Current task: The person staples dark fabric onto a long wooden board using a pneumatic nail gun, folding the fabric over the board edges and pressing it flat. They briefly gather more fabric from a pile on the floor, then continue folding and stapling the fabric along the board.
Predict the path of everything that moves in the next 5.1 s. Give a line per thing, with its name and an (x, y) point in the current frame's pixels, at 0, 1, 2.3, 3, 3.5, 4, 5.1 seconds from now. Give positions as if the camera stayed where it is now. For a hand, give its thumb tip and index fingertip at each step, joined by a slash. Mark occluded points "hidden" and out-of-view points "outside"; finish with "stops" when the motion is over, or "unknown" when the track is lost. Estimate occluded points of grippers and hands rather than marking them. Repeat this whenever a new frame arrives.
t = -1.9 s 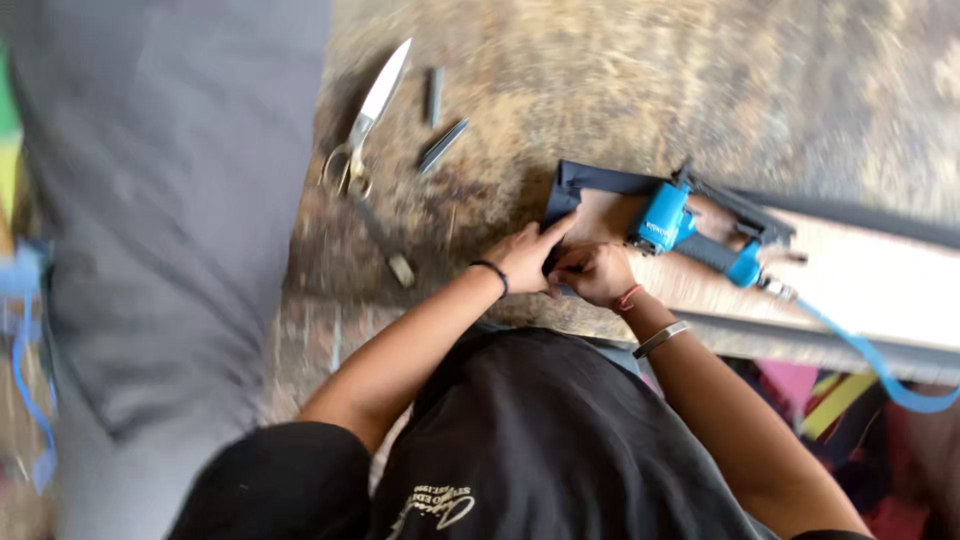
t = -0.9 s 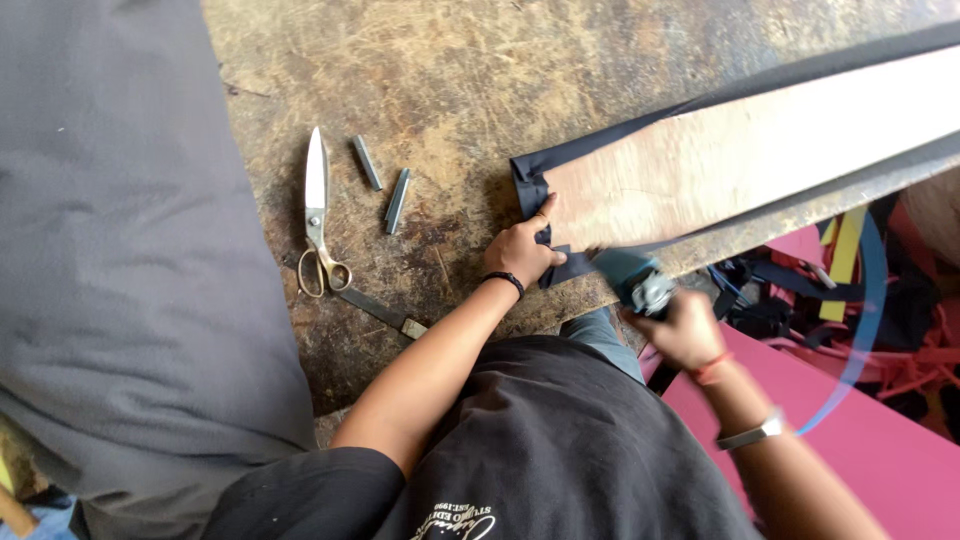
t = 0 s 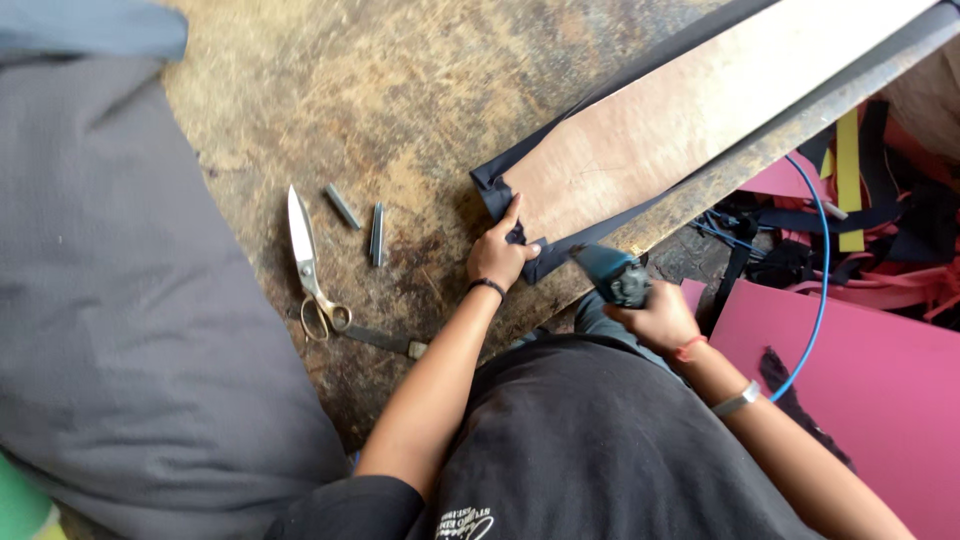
wooden board wrapped in dark fabric: (698, 108) (684, 120) (616, 161) (609, 162) (621, 150) (610, 155) (608, 160)
blue pneumatic staple gun: (615, 279) outside outside outside outside outside outside
left hand: (539, 249)/(518, 193) (792, 79)/(801, 44) (791, 67)/(746, 12) (799, 75)/(752, 11) (810, 86)/(765, 11) (788, 99)/(793, 28) (803, 51)/(797, 18)
right hand: (609, 309)/(623, 308) outside (803, 88)/(787, 104) (792, 111)/(776, 116) (814, 99)/(809, 113) (789, 86)/(803, 101) (908, 49)/(901, 36)

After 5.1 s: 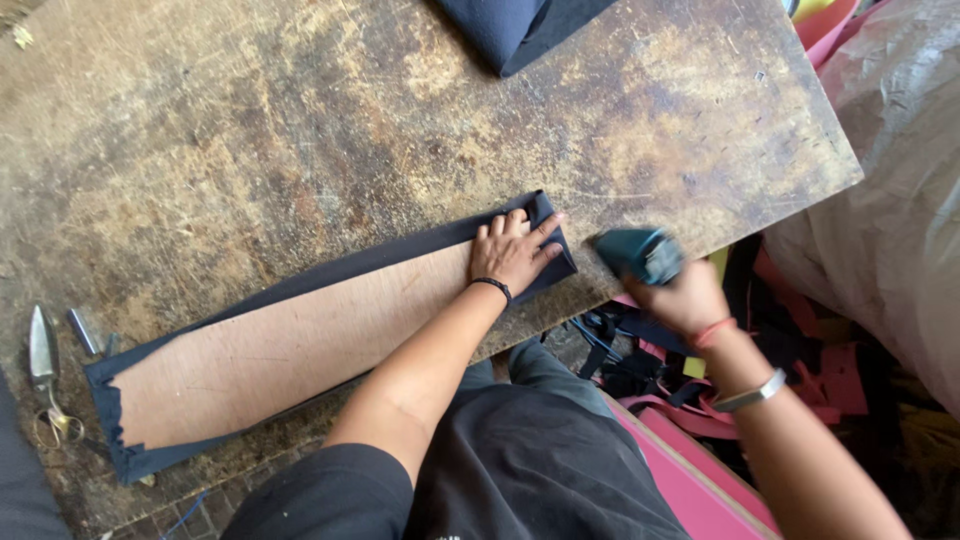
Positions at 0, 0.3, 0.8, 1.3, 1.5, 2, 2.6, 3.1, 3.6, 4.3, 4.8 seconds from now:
wooden board wrapped in dark fabric: (333, 333) (328, 333) (330, 331) (332, 327) (319, 327) (338, 334) (344, 332) (335, 336) (318, 344) (315, 336) (329, 295)
blue pneumatic staple gun: (642, 258) (595, 278) (592, 280) (671, 191) (676, 207) (676, 207) (676, 207) (678, 200) (593, 259) (571, 250) (429, 292)
left hand: (555, 250)/(560, 214) (555, 245)/(561, 209) (550, 239)/(553, 201) (503, 211)/(512, 186) (540, 221)/(525, 219) (541, 220)/(538, 222) (560, 255)/(554, 256) (549, 283)/(555, 252) (549, 270)/(553, 250) (550, 253)/(536, 267) (342, 370)/(319, 354)
right hand: (629, 280)/(640, 258) (584, 294)/(602, 290) (581, 299)/(605, 297) (634, 213)/(662, 174) (524, 253)/(556, 223) (543, 247)/(546, 246) (524, 285)/(535, 274) (642, 242)/(687, 197) (587, 272)/(599, 281) (574, 264)/(589, 276) (445, 293)/(465, 297)

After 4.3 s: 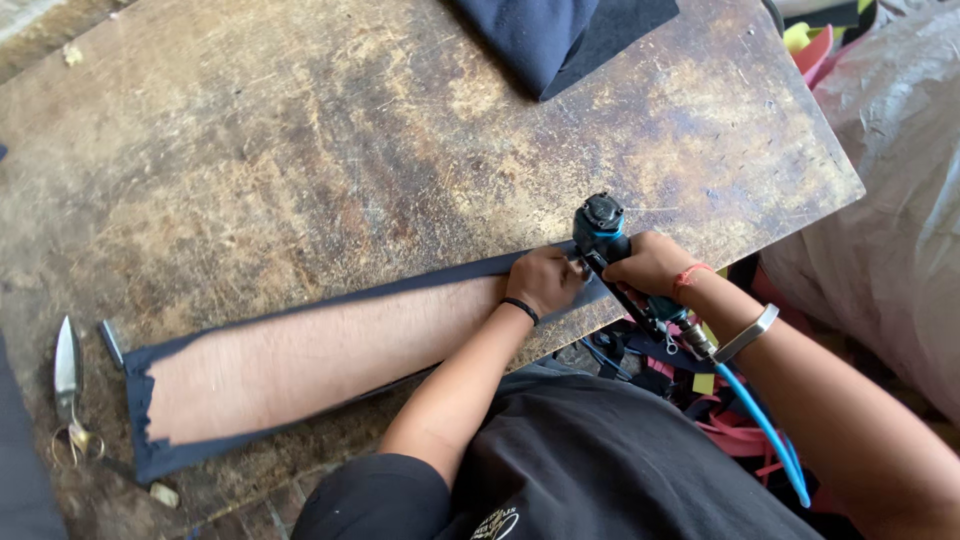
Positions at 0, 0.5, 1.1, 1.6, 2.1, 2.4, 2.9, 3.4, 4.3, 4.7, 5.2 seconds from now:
wooden board wrapped in dark fabric: (353, 348) (365, 308) (400, 319) (399, 324) (404, 323) (401, 327) (402, 332) (386, 313) (378, 292) (398, 276) (420, 253)
blue pneumatic staple gun: (618, 255) (485, 294) (454, 333) (443, 390) (444, 378) (454, 389) (461, 397) (468, 373) (502, 227) (485, 224) (485, 224)
left hand: (580, 266)/(565, 280) (375, 383)/(353, 366) (382, 360)/(378, 361) (389, 363)/(378, 362) (391, 358)/(386, 358) (396, 363)/(384, 363) (385, 339)/(376, 319) (347, 258)/(346, 261) (404, 272)/(384, 241) (424, 260)/(390, 209) (435, 135)/(435, 109)
right hand: (609, 273)/(623, 285) (485, 302)/(503, 306) (476, 349)/(492, 337) (460, 403)/(485, 400) (464, 389)/(489, 377) (477, 402)/(497, 388) (475, 414)/(496, 406) (487, 388)/(494, 363) (487, 268)/(505, 227) (439, 160)/(435, 183) (468, 109)/(453, 117)

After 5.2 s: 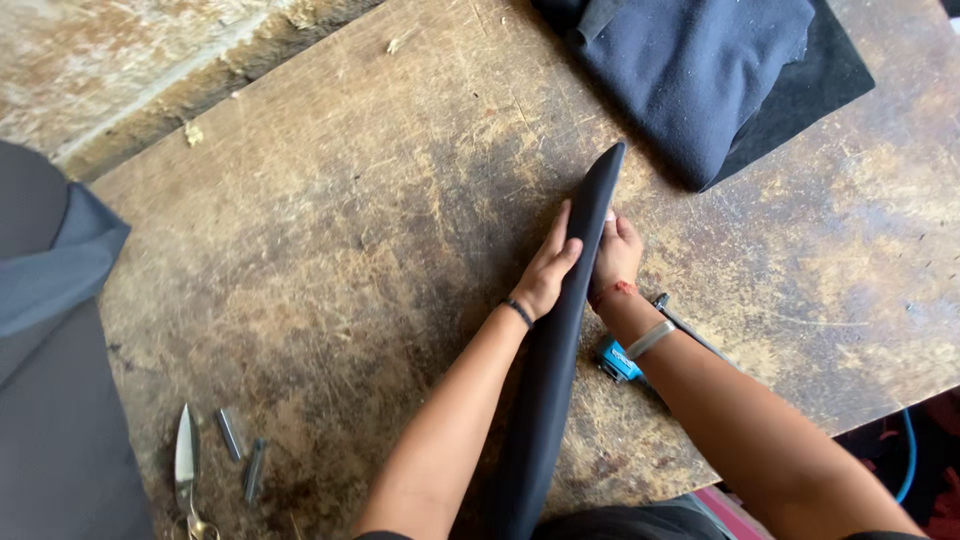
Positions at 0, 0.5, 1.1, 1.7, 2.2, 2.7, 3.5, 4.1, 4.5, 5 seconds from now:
wooden board wrapped in dark fabric: (552, 360) (562, 342) (553, 338) (525, 357) (516, 362) (515, 363) (544, 362) (543, 365) (534, 359) (525, 368)
blue pneumatic staple gun: (638, 348) (638, 348) (638, 348) (672, 365) (676, 236) (657, 268) (692, 302) (692, 302) (692, 302) (652, 273)
left hand: (583, 236)/(570, 194) (590, 240)/(582, 196) (594, 241)/(578, 197) (572, 247)/(575, 173) (563, 243)/(573, 165) (555, 249)/(574, 166) (616, 237)/(586, 179) (600, 295)/(585, 233) (567, 314)/(548, 245) (548, 314)/(551, 237)
right hand: (612, 196)/(591, 203) (636, 204)/(617, 213) (624, 186)/(607, 205) (609, 395)/(659, 338) (651, 232)/(652, 235) (629, 264)/(628, 271) (587, 285)/(550, 309) (590, 275)/(571, 284) (588, 261)/(563, 269) (638, 300)/(668, 265)

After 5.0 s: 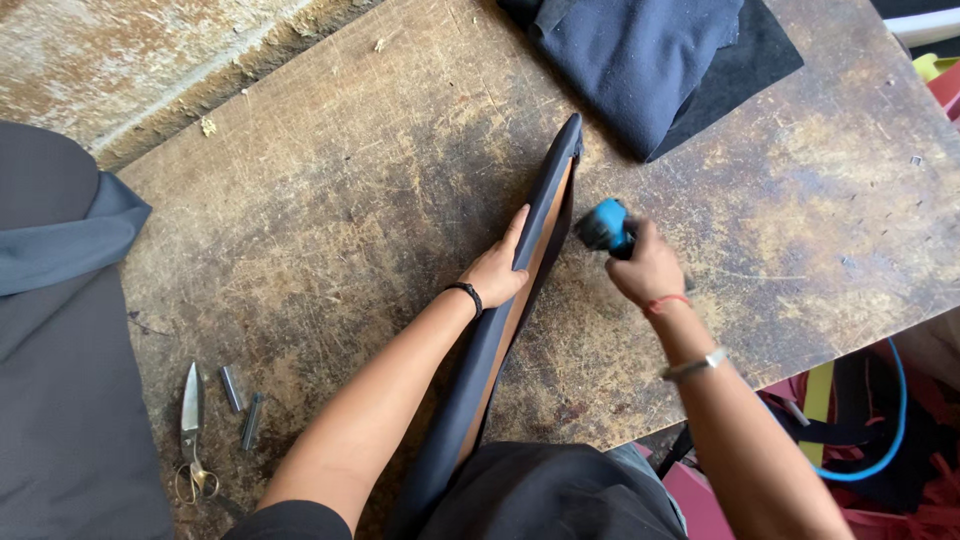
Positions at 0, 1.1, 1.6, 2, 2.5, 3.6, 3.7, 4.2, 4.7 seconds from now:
wooden board wrapped in dark fabric: (498, 322) (491, 345) (484, 298) (488, 289) (483, 294) (464, 317) (463, 320) (436, 284) (441, 290)
blue pneumatic staple gun: (612, 234) (599, 279) (626, 280) (626, 280) (626, 280) (525, 268) (522, 279) (574, 285) (570, 290)
left hand: (520, 274)/(521, 203) (508, 283)/(507, 213) (474, 279)/(468, 244) (491, 294)/(474, 248) (486, 290)/(470, 231) (462, 291)/(458, 218) (460, 292)/(460, 216) (439, 256)/(407, 196) (423, 343)/(423, 301)
right hand: (602, 260)/(629, 230) (594, 296)/(603, 263) (500, 241)/(482, 263) (513, 241)/(497, 256) (494, 242)/(484, 257) (523, 284)/(544, 275) (520, 295)/(544, 283) (524, 310)/(535, 275) (461, 266)/(446, 278)

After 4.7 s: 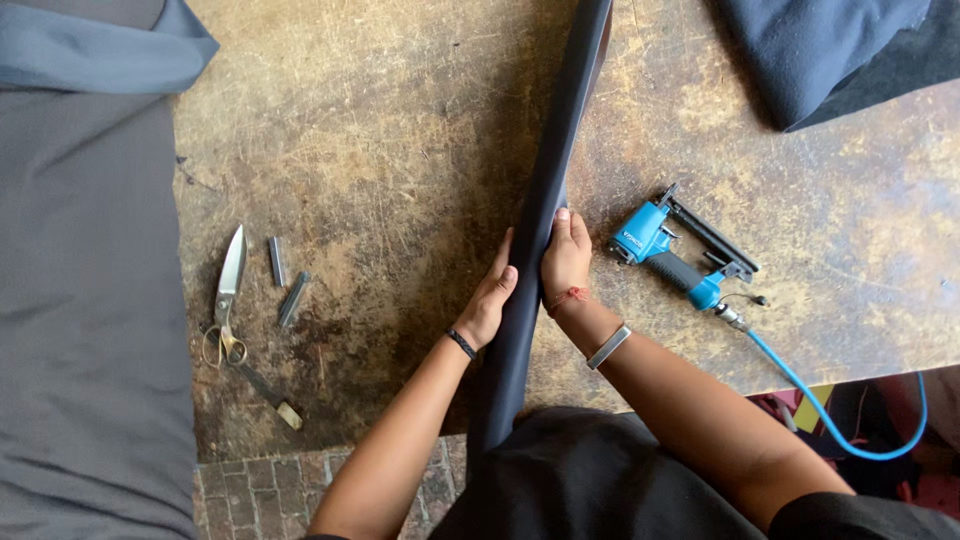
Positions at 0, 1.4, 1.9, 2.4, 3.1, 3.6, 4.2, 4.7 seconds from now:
wooden board wrapped in dark fabric: (540, 218) (542, 219) (539, 220) (555, 230) (563, 247) (557, 223) (550, 232) (551, 242)
blue pneumatic staple gun: (682, 249) (621, 207) (581, 253) (654, 277) (654, 277) (654, 277) (613, 268) (573, 316)
left hand: (516, 266)/(511, 226) (522, 246)/(521, 176) (509, 250)/(523, 173) (536, 314)/(509, 246) (553, 310)/(544, 255) (517, 314)/(505, 246) (515, 303)/(515, 232) (509, 309)/(516, 229)
right hand: (569, 198)/(545, 207) (601, 216)/(608, 200) (569, 271)/(590, 256) (587, 294)/(598, 281) (572, 283)/(552, 282) (538, 266)/(526, 279) (598, 282)/(611, 270) (570, 334)/(607, 330)

